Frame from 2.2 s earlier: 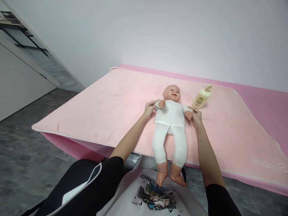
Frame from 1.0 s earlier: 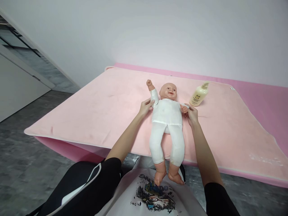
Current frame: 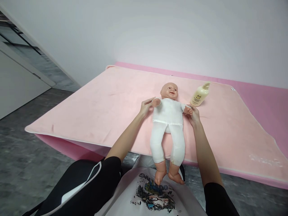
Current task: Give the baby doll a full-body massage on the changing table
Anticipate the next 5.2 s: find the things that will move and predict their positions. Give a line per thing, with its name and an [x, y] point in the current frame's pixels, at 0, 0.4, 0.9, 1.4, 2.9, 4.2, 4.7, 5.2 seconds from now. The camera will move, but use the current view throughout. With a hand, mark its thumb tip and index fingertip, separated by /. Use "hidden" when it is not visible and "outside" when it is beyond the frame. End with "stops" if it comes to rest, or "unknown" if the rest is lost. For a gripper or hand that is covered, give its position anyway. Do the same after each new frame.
left hand: [155, 103]/[156, 98] [157, 101]/[157, 104] [154, 105]/[152, 104] [155, 101]/[154, 97] [154, 104]/[155, 100] [155, 107]/[152, 106] [156, 103]/[155, 100] [148, 97]/[145, 94]
right hand: [186, 108]/[187, 106] [183, 106]/[183, 108] [186, 111]/[189, 113] [186, 111]/[187, 107] [185, 106]/[185, 107] [186, 110]/[187, 109] [180, 112]/[183, 105] [200, 104]/[207, 101]

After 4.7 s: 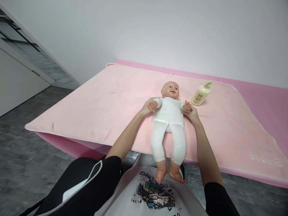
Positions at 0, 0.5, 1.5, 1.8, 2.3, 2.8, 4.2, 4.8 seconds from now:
left hand: [156, 102]/[155, 99] [148, 96]/[146, 93] [124, 96]/[119, 93] [145, 98]/[145, 94] [156, 104]/[159, 103] [157, 104]/[159, 103] [156, 104]/[159, 103] [157, 114]/[161, 110]
right hand: [181, 111]/[184, 105] [201, 104]/[208, 100] [205, 111]/[212, 108] [200, 108]/[200, 104] [185, 108]/[182, 107] stops

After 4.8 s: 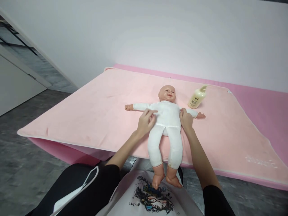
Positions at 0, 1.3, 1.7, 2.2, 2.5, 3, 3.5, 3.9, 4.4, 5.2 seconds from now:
left hand: [154, 117]/[158, 114] [143, 164]/[149, 162] [148, 132]/[149, 126] [164, 180]/[169, 170] [159, 150]/[161, 151] [155, 141]/[160, 137] [150, 146]/[159, 140] [159, 129]/[166, 125] [148, 153]/[136, 156] [151, 160]/[154, 159]
right hand: [182, 112]/[180, 111] [192, 109]/[193, 111] [190, 109]/[192, 109] [187, 107]/[195, 107] [182, 112]/[186, 103] [182, 111]/[186, 105] [184, 109]/[190, 106] [179, 114]/[177, 106] unknown

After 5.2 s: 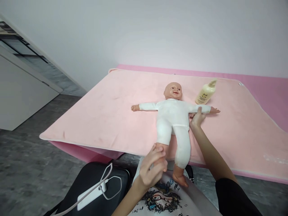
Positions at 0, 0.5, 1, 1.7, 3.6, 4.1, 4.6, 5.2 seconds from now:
left hand: [163, 160]/[166, 160] [170, 126]/[175, 120] unknown
right hand: [199, 107]/[199, 108] [187, 111]/[184, 105] [196, 106]/[196, 108] [195, 107]/[195, 109] [194, 107]/[195, 108] [188, 109]/[188, 106] [191, 106]/[192, 107] [190, 107]/[191, 106]

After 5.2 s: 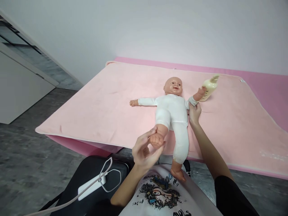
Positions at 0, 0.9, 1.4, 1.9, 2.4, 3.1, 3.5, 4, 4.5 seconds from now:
left hand: [164, 143]/[147, 138] [165, 136]/[158, 127] [168, 132]/[161, 125] [169, 135]/[168, 127] [175, 124]/[175, 114] [157, 145]/[145, 138] [161, 127]/[150, 114] [146, 163]/[143, 160] [144, 169]/[148, 160]
right hand: [190, 103]/[190, 102] [189, 104]/[190, 103] [186, 108]/[184, 102] [193, 102]/[194, 105] [186, 108]/[184, 102] [191, 103]/[191, 104] [188, 106]/[188, 101] [200, 105]/[203, 106] [206, 154]/[204, 152]

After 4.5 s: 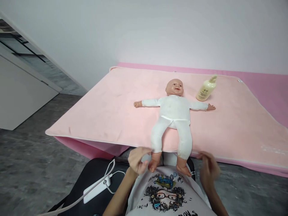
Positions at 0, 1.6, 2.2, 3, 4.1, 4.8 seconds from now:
left hand: [151, 164]/[154, 155] [162, 101]/[160, 92] [165, 102]/[166, 96] [166, 105]/[169, 98] [162, 100]/[160, 92] [165, 103]/[166, 95]

